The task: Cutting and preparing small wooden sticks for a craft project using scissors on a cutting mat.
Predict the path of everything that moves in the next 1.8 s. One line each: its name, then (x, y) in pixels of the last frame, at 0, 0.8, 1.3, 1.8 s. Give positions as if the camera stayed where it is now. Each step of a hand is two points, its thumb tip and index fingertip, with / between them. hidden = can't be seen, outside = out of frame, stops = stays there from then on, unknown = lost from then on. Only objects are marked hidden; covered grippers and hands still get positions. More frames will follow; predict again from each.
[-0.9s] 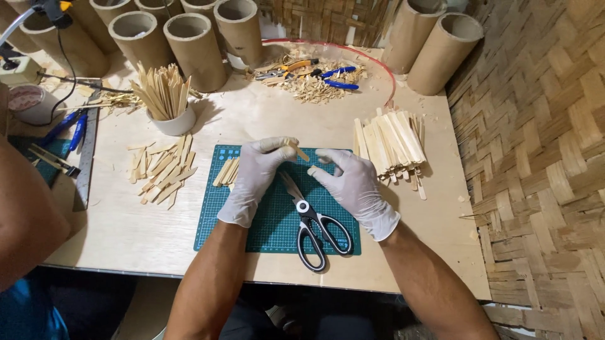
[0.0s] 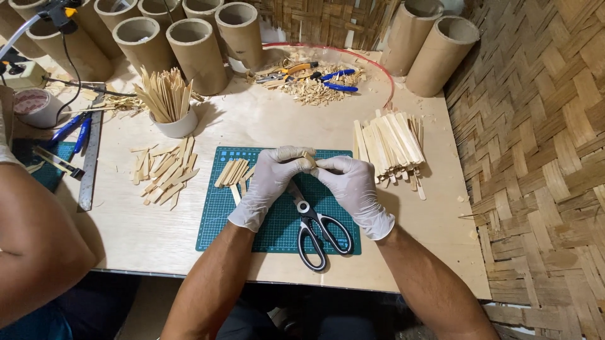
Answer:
left hand: (320, 168)/(315, 153) (315, 162)/(312, 158) (306, 156)/(304, 150) (306, 158)/(306, 155)

